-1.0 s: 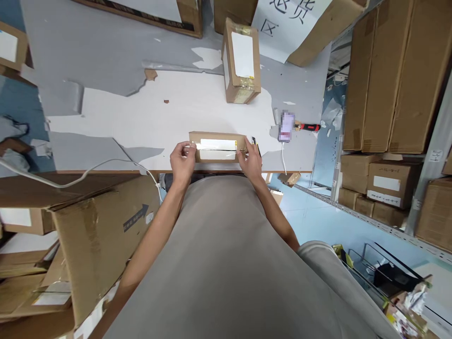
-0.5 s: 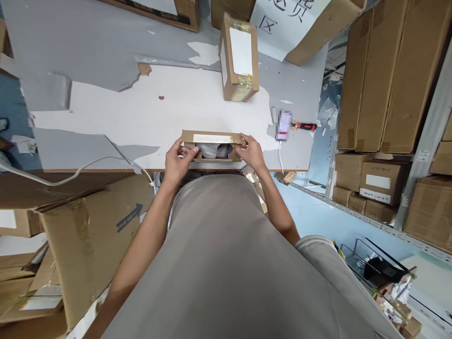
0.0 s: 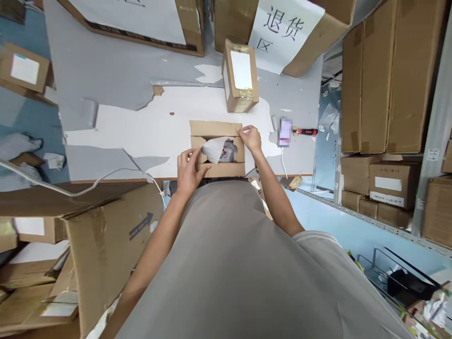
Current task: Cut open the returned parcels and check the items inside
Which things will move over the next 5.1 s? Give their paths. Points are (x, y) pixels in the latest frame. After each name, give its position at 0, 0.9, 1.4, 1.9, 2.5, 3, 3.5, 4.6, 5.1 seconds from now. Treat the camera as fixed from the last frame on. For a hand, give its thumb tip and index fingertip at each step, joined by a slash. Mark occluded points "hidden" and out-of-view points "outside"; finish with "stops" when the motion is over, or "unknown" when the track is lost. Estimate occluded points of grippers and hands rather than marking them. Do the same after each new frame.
cardboard parcel with white label: (218, 149) (222, 154) (221, 157) (221, 157) (225, 160) stops
small colourful booklet: (227, 153) (227, 153) (225, 157) (220, 157) (229, 157) (223, 131) (262, 144) (256, 120) (244, 137)
white wrapping sheet: (214, 149) (227, 150) (230, 151) (227, 150) (234, 131) (247, 109) (222, 129) (205, 133) (205, 133)
left hand: (210, 165)/(202, 148) (219, 159)/(224, 159) (216, 166)/(222, 145) (215, 165)/(220, 144) (217, 147)/(216, 149) (214, 135)/(209, 139) (216, 135)/(217, 140) (246, 152)/(244, 134) (225, 141)/(223, 130)
right hand: (237, 129)/(241, 132) (243, 162)/(241, 153) (228, 162)/(224, 163) (219, 155)/(216, 160) (237, 143)/(232, 137) (239, 139)/(245, 131) (254, 150)/(255, 134) (230, 142)/(234, 124) (252, 140)/(241, 131)

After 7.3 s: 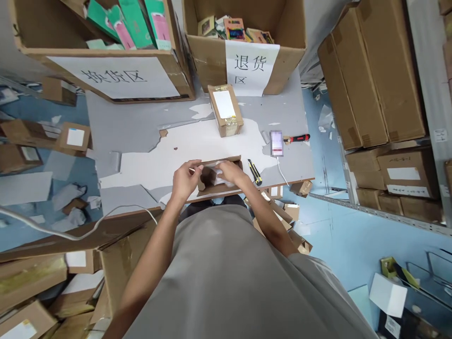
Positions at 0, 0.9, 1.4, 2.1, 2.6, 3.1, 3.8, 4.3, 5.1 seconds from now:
cardboard parcel with white label: (220, 176) (224, 185) (284, 253) hidden hidden hidden hidden hidden hidden
cardboard parcel with white labels and yellow tape: (225, 110) (225, 110) (225, 110) (225, 110) (215, 120) (212, 171) (212, 169) (210, 169) (213, 173)
white wrapping sheet: (220, 176) (230, 184) (230, 184) hidden hidden hidden hidden hidden hidden
left hand: (200, 166)/(200, 163) (203, 178)/(208, 177) (271, 236)/(269, 235) (242, 170)/(244, 167) (202, 170)/(200, 168) (201, 185)/(196, 170) (191, 178)/(194, 178) (189, 179)/(187, 172) (190, 181)/(191, 179)
right hand: (215, 170)/(213, 171) (247, 197)/(243, 194) (283, 295)/(279, 280) (252, 149)/(256, 146) (215, 144)/(224, 122) (225, 185)/(234, 160) (233, 172)/(233, 171) (230, 170)/(232, 169) (231, 174)/(231, 174)

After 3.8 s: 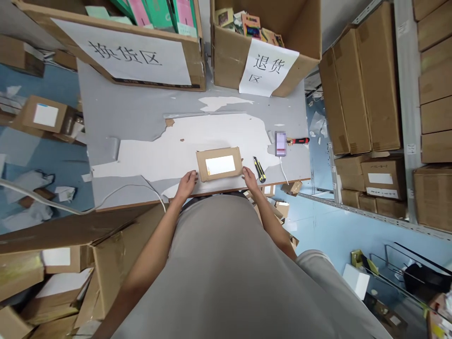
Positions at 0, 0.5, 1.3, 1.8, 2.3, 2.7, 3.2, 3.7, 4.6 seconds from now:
cardboard parcel with white labels and yellow tape: (220, 164) (219, 164) (221, 168) (224, 169) (233, 165) (220, 169) (206, 169) (223, 166) (221, 164)
left hand: (199, 171)/(200, 172) (199, 172)/(195, 164) (199, 174)/(198, 172) (206, 172)/(204, 172) (228, 177)/(226, 171) (207, 176)/(203, 174) unknown
right hand: (241, 168)/(239, 167) (240, 165)/(240, 165) (239, 169)/(237, 170) (242, 165)/(241, 167) (253, 165)/(249, 169) (238, 172)/(238, 169) (215, 176)/(214, 168) (238, 170)/(244, 160) (251, 162)/(251, 165)

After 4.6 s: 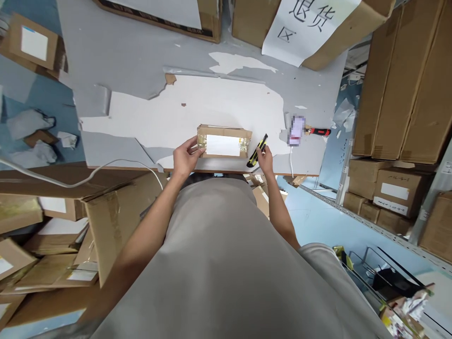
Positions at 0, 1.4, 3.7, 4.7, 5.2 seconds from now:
black and yellow utility knife: (257, 151) (200, 151) (252, 154) stops
left hand: (205, 149)/(199, 135) (203, 150)/(204, 139) (205, 145)/(189, 132) (241, 154)/(234, 135) (244, 154)/(237, 152)
right hand: (258, 147)/(257, 150) (212, 147)/(209, 144) (245, 150)/(241, 149) (240, 150)/(237, 148) (239, 152)/(239, 147)

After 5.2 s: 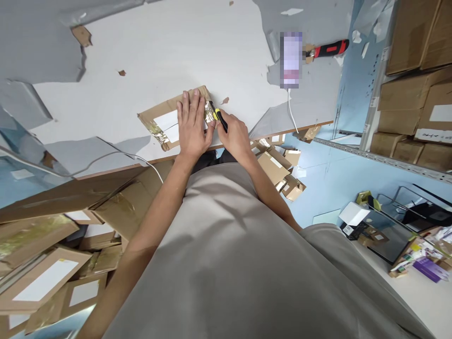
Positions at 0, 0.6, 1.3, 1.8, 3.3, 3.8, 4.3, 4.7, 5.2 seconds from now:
cardboard parcel with white labels and yellow tape: (177, 119) (176, 117) (178, 116) (178, 117) (161, 107) (164, 105) (169, 109) (175, 112) (160, 111)
black and yellow utility knife: (220, 118) (217, 118) (220, 129) (241, 114) (213, 115) (210, 116) (209, 107) (216, 120) (226, 123)
left hand: (214, 121)/(213, 119) (207, 114)/(210, 108) (218, 117)/(209, 95) (225, 116)/(208, 94) (181, 119)/(175, 94) (199, 116)/(197, 99) (198, 114)/(203, 106) (201, 117)/(207, 110) (187, 121)/(189, 110)
right hand: (211, 118)/(213, 111) (210, 117)/(212, 118) (224, 135)/(220, 134) (238, 112)/(235, 115) (206, 116)/(207, 110) (201, 118)/(204, 108) (204, 115)/(208, 110) (216, 126)/(213, 124) (217, 126)/(218, 125)

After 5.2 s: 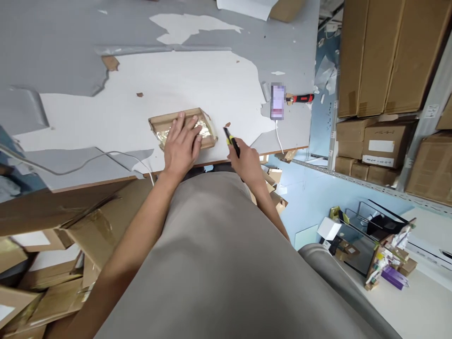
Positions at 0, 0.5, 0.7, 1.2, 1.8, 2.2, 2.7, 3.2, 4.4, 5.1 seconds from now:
cardboard parcel with white labels and yellow tape: (182, 130) (171, 138) (199, 134) (208, 130) (207, 128) (209, 132) (215, 133) (209, 134) (203, 135) (205, 134)
black and yellow utility knife: (232, 142) (213, 135) (237, 134) (209, 135) (195, 133) (224, 132) (254, 131) (247, 135) (226, 125) (190, 147)
left hand: (204, 139)/(204, 131) (156, 147)/(148, 149) (179, 144)/(172, 143) (192, 138)/(184, 130) (193, 135)/(187, 129) (192, 136)/(187, 130) (195, 138)/(191, 131) (188, 138)/(183, 129) (182, 127)/(179, 125) (184, 129)/(182, 125)
right hand: (226, 144)/(225, 143) (206, 125)/(206, 129) (231, 126)/(230, 131) (208, 137)/(203, 130) (195, 134)/(196, 134) (228, 130)/(224, 133) (256, 134)/(247, 134) (247, 137)/(242, 134) (216, 130)/(222, 118) (194, 154)/(195, 153)

